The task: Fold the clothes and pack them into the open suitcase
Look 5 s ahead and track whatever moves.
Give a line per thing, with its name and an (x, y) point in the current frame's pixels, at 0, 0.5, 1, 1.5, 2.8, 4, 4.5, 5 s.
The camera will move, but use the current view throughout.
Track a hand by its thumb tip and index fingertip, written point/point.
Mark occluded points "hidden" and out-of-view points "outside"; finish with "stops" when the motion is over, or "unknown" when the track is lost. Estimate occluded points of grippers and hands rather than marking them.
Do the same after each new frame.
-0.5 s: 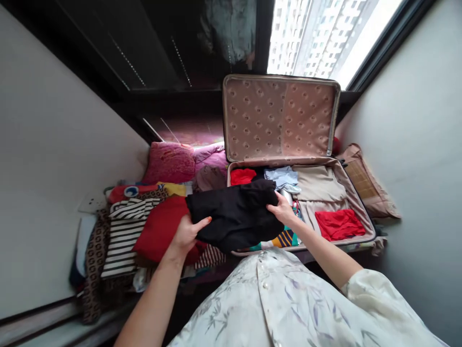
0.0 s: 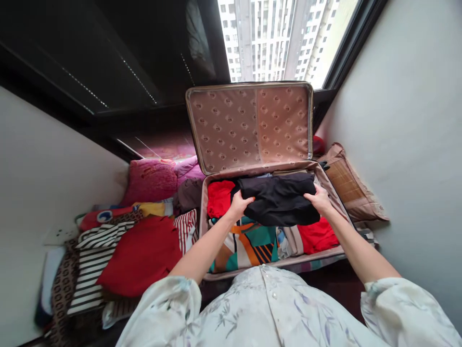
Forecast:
black garment: (278, 199) (289, 186) (296, 188) stops
dark red garment: (142, 254) (142, 254) (142, 254) (142, 254) (149, 254) (227, 199) (232, 195) (232, 197)
left hand: (258, 196)/(253, 186) (270, 193)/(263, 180) (278, 205)/(279, 191) (203, 239)/(200, 228) (130, 267)/(122, 264) (216, 193)/(212, 183) (238, 202)/(229, 190) (247, 194)/(242, 180)
right hand: (303, 194)/(302, 187) (314, 185)/(316, 176) (302, 190)/(305, 181) (307, 214)/(313, 201) (255, 248)/(254, 242) (283, 254)/(281, 248) (292, 258)/(290, 253) (289, 258)/(287, 253)

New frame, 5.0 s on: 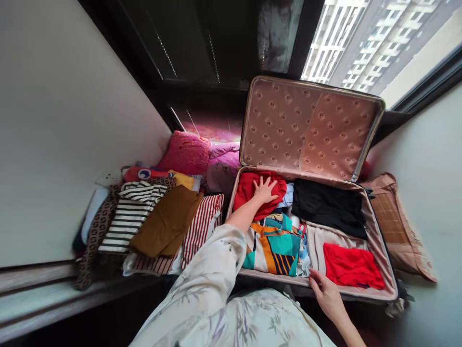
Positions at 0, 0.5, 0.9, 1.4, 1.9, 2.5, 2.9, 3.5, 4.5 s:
mustard garment: (167, 222) (167, 222) (167, 222) (163, 209) (175, 240) (262, 245) (263, 247) (258, 250) (258, 250)
left hand: (277, 197)/(274, 181) (260, 213)/(263, 201) (178, 243)/(169, 223) (141, 231)/(152, 214) (170, 283)/(177, 261) (231, 255)/(235, 255) (238, 256)/(244, 253) (224, 251)/(227, 246) (202, 262)/(195, 256)
right hand: (311, 279)/(307, 272) (308, 276)/(305, 271) (276, 263)/(274, 258) (219, 251)/(221, 246) (188, 223)/(197, 218) (283, 255)/(285, 251) (296, 267)/(297, 260) (280, 259)/(280, 237) (203, 209)/(203, 199)

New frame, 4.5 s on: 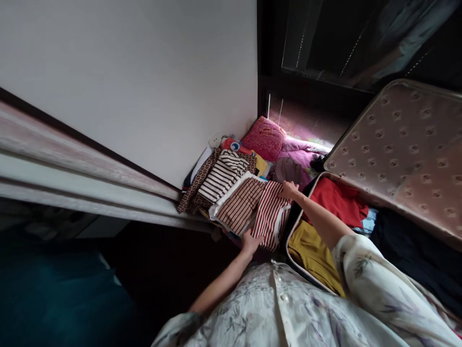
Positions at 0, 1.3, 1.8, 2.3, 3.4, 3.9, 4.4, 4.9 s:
red and white striped shirt: (271, 214) (419, 311) (421, 322) stops
brown striped garment: (241, 203) (241, 203) (241, 203) (241, 203) (241, 203) (247, 203) (250, 213) (314, 221)
left hand: (262, 237)/(256, 229) (367, 274)/(362, 265) (368, 282)/(369, 274) (373, 304)/(394, 298) (305, 238)/(310, 234) (234, 216)/(230, 210) (237, 226)/(236, 225) (282, 214)/(273, 207)
right hand: (277, 194)/(278, 186) (452, 330)/(455, 323) (442, 341)/(443, 332) (441, 340)/(446, 335) (397, 302)/(393, 297) (282, 218)/(278, 211) (258, 195)/(253, 194) (344, 220)/(346, 210)

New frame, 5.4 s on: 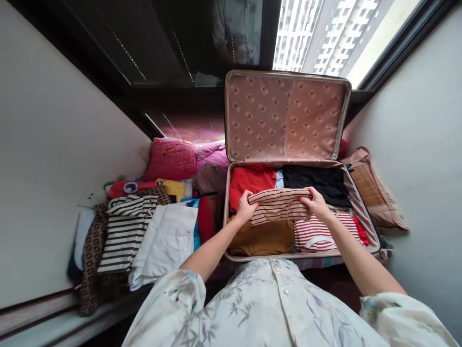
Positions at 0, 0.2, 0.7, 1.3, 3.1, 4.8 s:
brown striped garment: (279, 205) (281, 189) (279, 177) stops
red and brown knit garment: (206, 218) (206, 218) (206, 218) (206, 218) (249, 239) (326, 177)
left hand: (257, 203)/(253, 199) (263, 185)/(261, 180) (275, 194)/(274, 182) (239, 216)/(240, 209) unknown
right hand: (299, 198)/(301, 193) (300, 180)/(300, 176) (282, 189)/(282, 178) (286, 191)/(287, 181) (278, 213)/(268, 218) unknown

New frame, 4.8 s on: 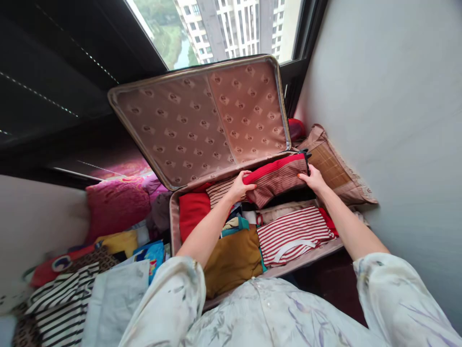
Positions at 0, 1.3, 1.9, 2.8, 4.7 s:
plain white garment: (118, 303) (118, 303) (118, 303) (118, 303) (292, 219)
left hand: (255, 188)/(251, 176) (266, 193)/(261, 176) (283, 232)/(282, 213) (126, 326)/(111, 327) unknown

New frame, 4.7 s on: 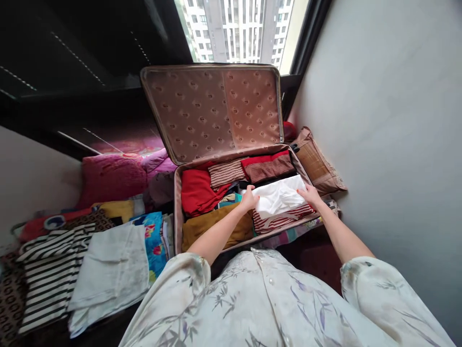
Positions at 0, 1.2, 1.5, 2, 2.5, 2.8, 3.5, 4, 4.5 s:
off-white garment: (112, 269) (112, 269) (115, 270) (123, 266) (130, 268) (121, 267) (208, 218) (217, 200) (216, 199)
right hand: (294, 190)/(296, 187) (250, 211)/(249, 199) (191, 238)/(183, 233) (160, 245)/(153, 240) (160, 259)/(131, 258) (148, 252)/(140, 251) (228, 197)/(228, 198) (237, 187)/(237, 186) (220, 203)/(220, 191)

